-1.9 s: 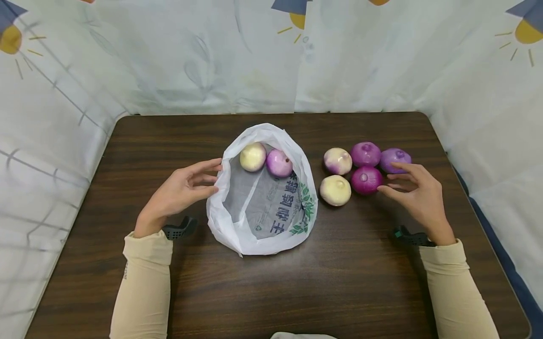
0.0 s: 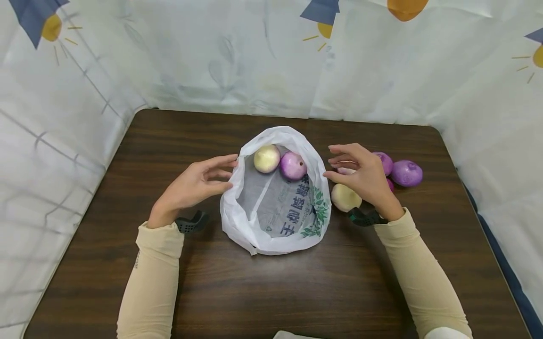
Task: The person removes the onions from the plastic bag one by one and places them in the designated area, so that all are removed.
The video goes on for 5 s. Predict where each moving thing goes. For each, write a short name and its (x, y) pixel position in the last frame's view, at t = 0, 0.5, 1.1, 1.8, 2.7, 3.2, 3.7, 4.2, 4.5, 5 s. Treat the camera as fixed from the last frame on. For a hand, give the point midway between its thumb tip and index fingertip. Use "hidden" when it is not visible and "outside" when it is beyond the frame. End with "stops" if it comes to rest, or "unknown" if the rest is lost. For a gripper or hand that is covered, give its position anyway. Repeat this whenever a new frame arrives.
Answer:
light purple peeled onion: (294, 166) (294, 166) (294, 166) (292, 163) (292, 170) (290, 174) (284, 180) stops
right hand: (321, 164) (294, 165) (277, 165) (279, 161) (280, 167) (278, 170) (279, 177) (276, 181) stops

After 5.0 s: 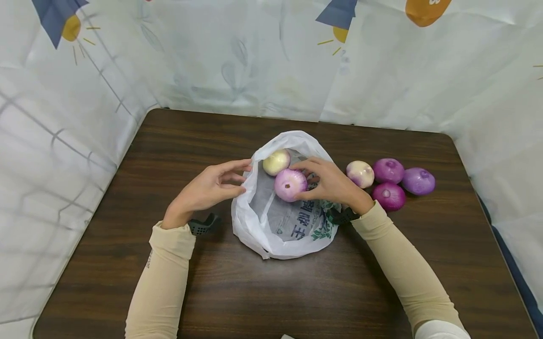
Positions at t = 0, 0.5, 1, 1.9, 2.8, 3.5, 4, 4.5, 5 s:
light purple peeled onion: (290, 185) (292, 183) (298, 182) (319, 179) (351, 173) (381, 172) (395, 175) (410, 177) (420, 181)
right hand: (285, 185) (287, 183) (294, 182) (316, 180) (351, 174) (382, 174) (398, 176) (414, 179) (425, 184)

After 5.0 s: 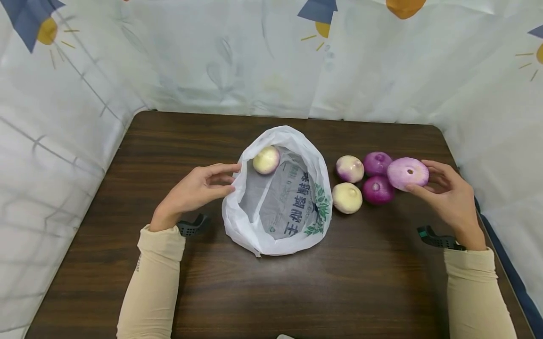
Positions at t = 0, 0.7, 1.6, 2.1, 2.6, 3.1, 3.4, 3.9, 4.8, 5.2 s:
light purple peeled onion: (407, 174) (419, 182) (416, 195) (414, 198) (412, 201) stops
right hand: (413, 177) (423, 185) (420, 197) (417, 200) (421, 200) (429, 196) (430, 191) (416, 181) (371, 167) (347, 161)

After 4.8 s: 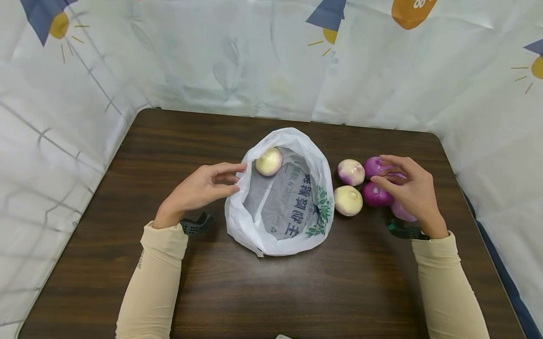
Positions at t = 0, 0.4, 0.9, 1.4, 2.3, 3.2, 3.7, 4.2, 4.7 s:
right hand: (373, 170) (350, 164) (320, 160) (291, 163) (269, 163) (266, 160) (263, 160) (260, 160) (258, 162)

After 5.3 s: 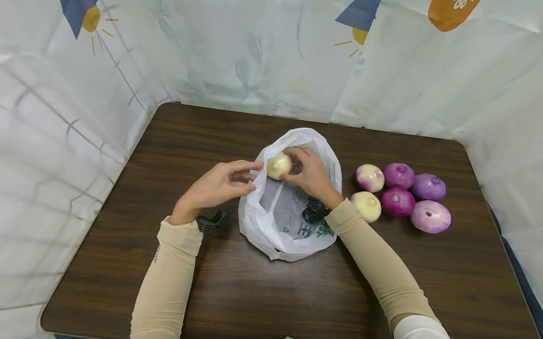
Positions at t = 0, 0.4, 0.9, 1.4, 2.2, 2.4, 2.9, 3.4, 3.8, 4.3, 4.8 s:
pale yellow peeled onion: (278, 166) (278, 168) (277, 169) (280, 169) (287, 171) (290, 172) (296, 174) (303, 176) (307, 178) (314, 183) (319, 188)
right hand: (273, 164) (272, 166) (272, 168) (276, 169) (284, 171) (285, 172) (292, 174) (299, 177) (305, 178) (312, 183) (318, 189)

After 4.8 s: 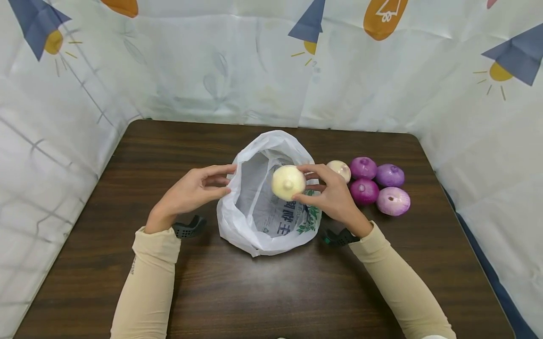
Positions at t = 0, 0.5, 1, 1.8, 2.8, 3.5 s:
pale yellow peeled onion: (288, 183) (300, 185) (316, 187) (346, 188) (363, 207) hidden
right hand: (288, 185) (300, 188) (318, 189) (349, 191) (367, 210) unknown

